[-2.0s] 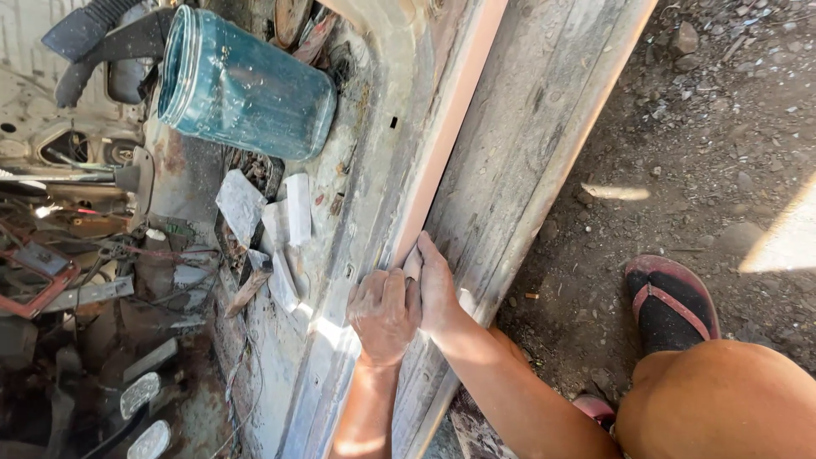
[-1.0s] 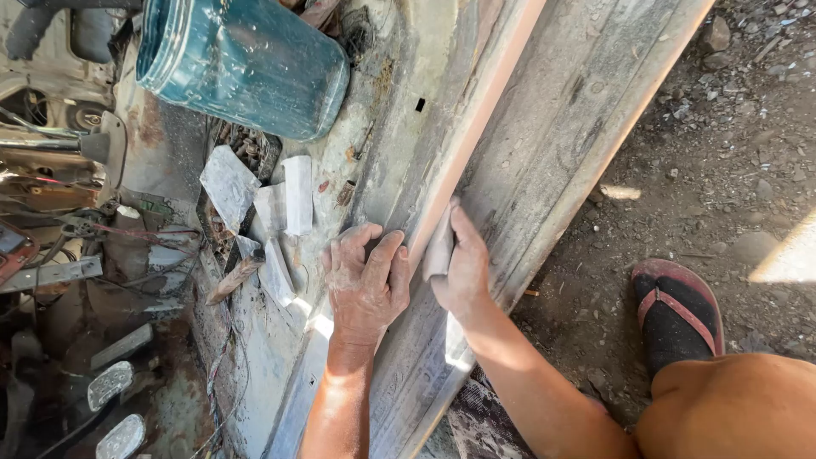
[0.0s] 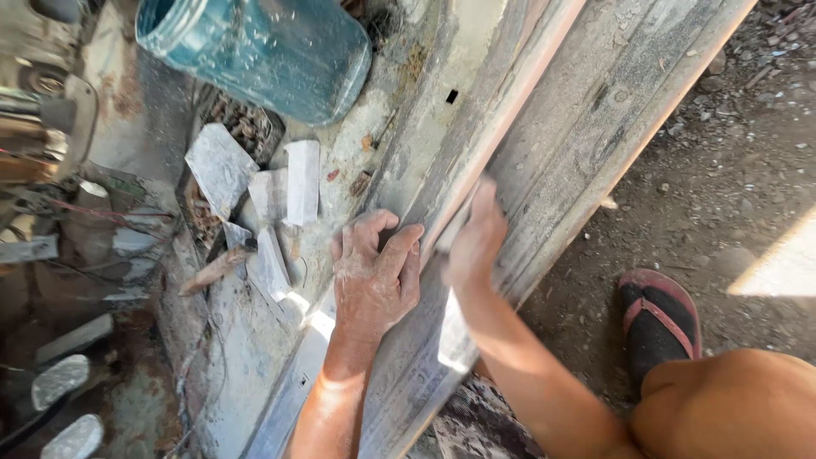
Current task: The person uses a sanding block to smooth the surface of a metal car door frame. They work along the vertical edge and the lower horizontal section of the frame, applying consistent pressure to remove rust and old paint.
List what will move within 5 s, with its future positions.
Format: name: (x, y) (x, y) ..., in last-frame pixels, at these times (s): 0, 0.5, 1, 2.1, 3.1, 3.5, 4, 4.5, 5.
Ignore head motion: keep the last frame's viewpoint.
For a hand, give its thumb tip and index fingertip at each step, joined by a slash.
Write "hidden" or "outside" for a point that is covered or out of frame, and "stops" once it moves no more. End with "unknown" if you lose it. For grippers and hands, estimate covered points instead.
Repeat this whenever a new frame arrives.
folded gray sandpaper: (455, 229) (464, 220) (475, 209) (509, 157) (499, 166) (462, 229) (438, 262) (462, 230) (437, 263)
right hand: (482, 194)/(456, 201) (480, 186)/(476, 168) (481, 193)/(502, 162) (506, 144)/(536, 105) (499, 161)/(523, 135) (460, 222)/(484, 187) (437, 258)/(450, 237) (450, 233)/(465, 213) (436, 267)/(453, 240)

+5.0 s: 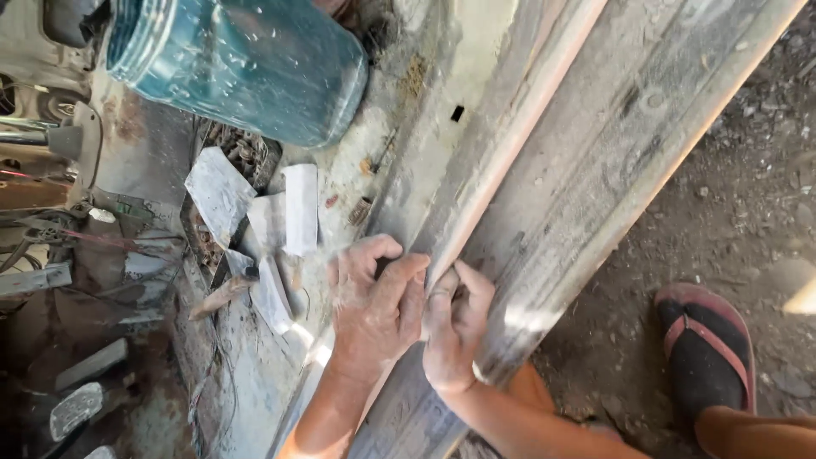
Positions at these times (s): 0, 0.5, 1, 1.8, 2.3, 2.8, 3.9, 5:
folded gray sandpaper: (441, 291) (450, 284) (463, 272) (463, 261) (468, 258) (483, 262) (544, 254) (502, 224)
left hand: (418, 275)/(422, 262) (416, 274)/(425, 272) (417, 278)/(422, 274) (443, 296)/(449, 274) (441, 300)/(457, 280) (441, 295)/(443, 294) (489, 298)/(475, 243) (516, 273)/(497, 231)
right hand: (441, 296)/(459, 264) (467, 275)/(471, 247) (489, 259)/(485, 230) (481, 263)/(482, 232) (490, 264)/(481, 235) (508, 262)/(477, 230) (607, 204)/(508, 143) (516, 194)/(507, 171)

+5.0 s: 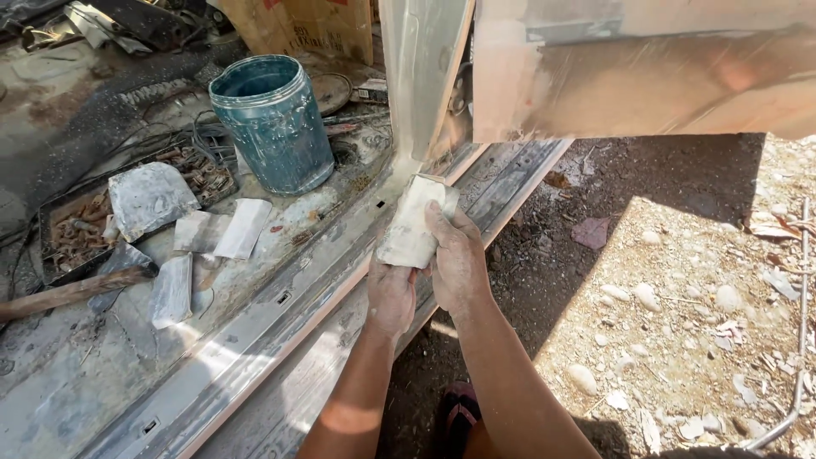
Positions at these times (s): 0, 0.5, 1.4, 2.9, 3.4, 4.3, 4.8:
folded gray sandpaper: (417, 223) (493, 195) (524, 206) (510, 201) (518, 209) (514, 229) (495, 228)
small wooden sanding block: hidden (413, 225) (299, 214) (340, 244) (497, 223) (490, 226) (395, 273)
left hand: (412, 246)/(413, 226) (401, 240)/(402, 235) (362, 231)/(378, 236) (357, 273)/(384, 244) (471, 236)/(473, 238) (447, 240)/(450, 246) (394, 264)/(411, 268)
right hand: (433, 210)/(426, 208) (524, 184)/(514, 176) (571, 186)/(542, 162) (554, 184)/(520, 169) (557, 196)/(532, 176) (548, 207)/(519, 190) (529, 208)/(499, 194)

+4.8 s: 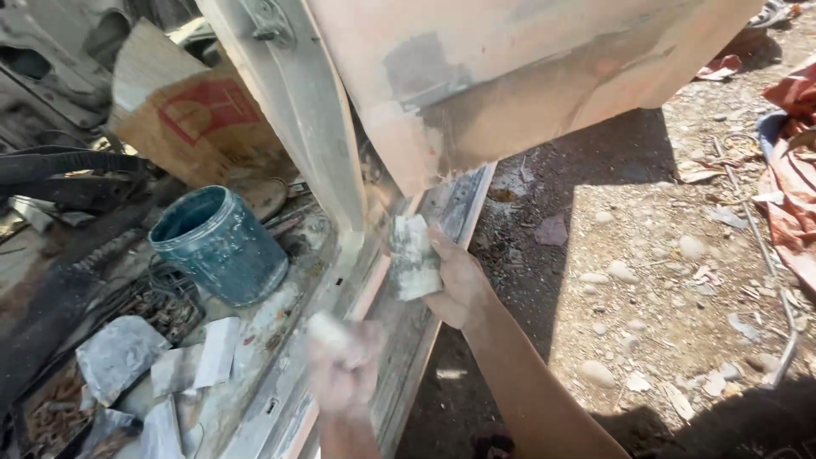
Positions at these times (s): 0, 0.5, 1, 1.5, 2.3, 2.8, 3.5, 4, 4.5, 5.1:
folded gray sandpaper: (414, 258) (416, 249) (401, 266) (413, 266) (429, 244) (462, 239) (363, 244) (342, 262) (291, 307) (274, 383)
small wooden sanding block: (334, 337) (357, 335) (309, 317) (380, 258) (386, 283) (405, 294) (363, 278) (348, 291) (282, 346) (251, 401)
left hand: (330, 329)/(348, 326) (349, 332)/(360, 319) (302, 320)/(310, 306) (358, 274)/(359, 276) (369, 303)/(374, 305) (383, 318)/(385, 310) (340, 293)/(349, 295) (334, 303)/(333, 304) (271, 347)/(238, 346) (248, 402)/(231, 394)
right hand: (435, 229)/(407, 226) (440, 231)/(416, 228) (418, 237)/(392, 243) (430, 234)/(409, 232) (448, 214)/(425, 216) (463, 205)/(450, 216) (384, 244)/(380, 222) (349, 268)/(345, 262) (312, 325)/(307, 316) (276, 400)/(283, 381)

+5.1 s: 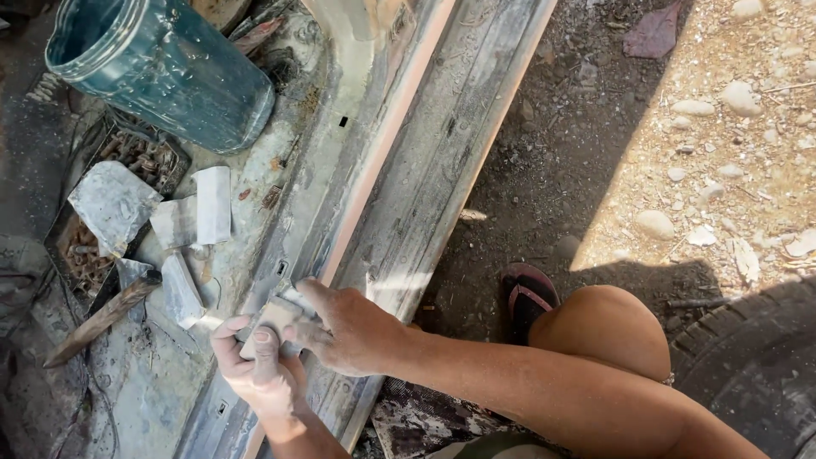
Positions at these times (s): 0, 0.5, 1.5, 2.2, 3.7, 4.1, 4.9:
folded gray sandpaper: (291, 310) (285, 325) (307, 286) (290, 283) (336, 254) (340, 248) (332, 248)
small wooden sanding block: (270, 329) (281, 336) (307, 301) (290, 303) hidden hidden hidden
left hand: (265, 333)/(248, 323) (286, 343)/(266, 307) (311, 308)/(306, 287) (312, 309)/(295, 279) (334, 282)/(316, 261) (357, 293)/(343, 265) (358, 306)/(342, 288)
right hand: (294, 333)/(301, 309) (301, 327)/(279, 297) (306, 295)/(290, 268) (336, 189)/(345, 172) (317, 256)/(322, 275) (351, 237)/(368, 233) (353, 226)/(323, 240)

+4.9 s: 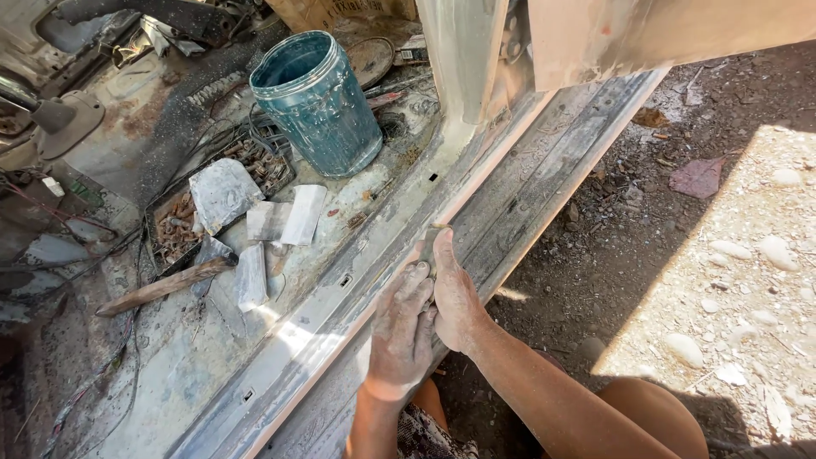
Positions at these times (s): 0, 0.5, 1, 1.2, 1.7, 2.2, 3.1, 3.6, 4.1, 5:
folded gray sandpaper: (430, 251) (423, 262) (422, 250) (420, 251) (396, 254) (397, 261) (408, 268) (410, 281) (435, 266) (445, 241)
small wooden sanding block: hidden hidden (421, 262) (421, 263) (396, 274) (387, 272) (402, 275) (404, 282) hidden hidden
left hand: (438, 307)/(435, 285) (433, 309)/(422, 304) (414, 299)/(395, 287) (418, 301)/(398, 289) (398, 298)/(362, 266) (397, 287)/(376, 270) (420, 281)/(380, 266) (400, 294)/(379, 265) (433, 297)/(429, 261) (441, 308)/(423, 273)
right hand: (454, 239)/(414, 244) (452, 236)/(405, 245) (413, 257)/(424, 263) (408, 264)/(419, 250) (415, 257)/(407, 253) (416, 265)/(403, 237) (416, 270)/(410, 253) (414, 280)/(409, 254) (424, 266)/(423, 264) (456, 229)/(442, 223)

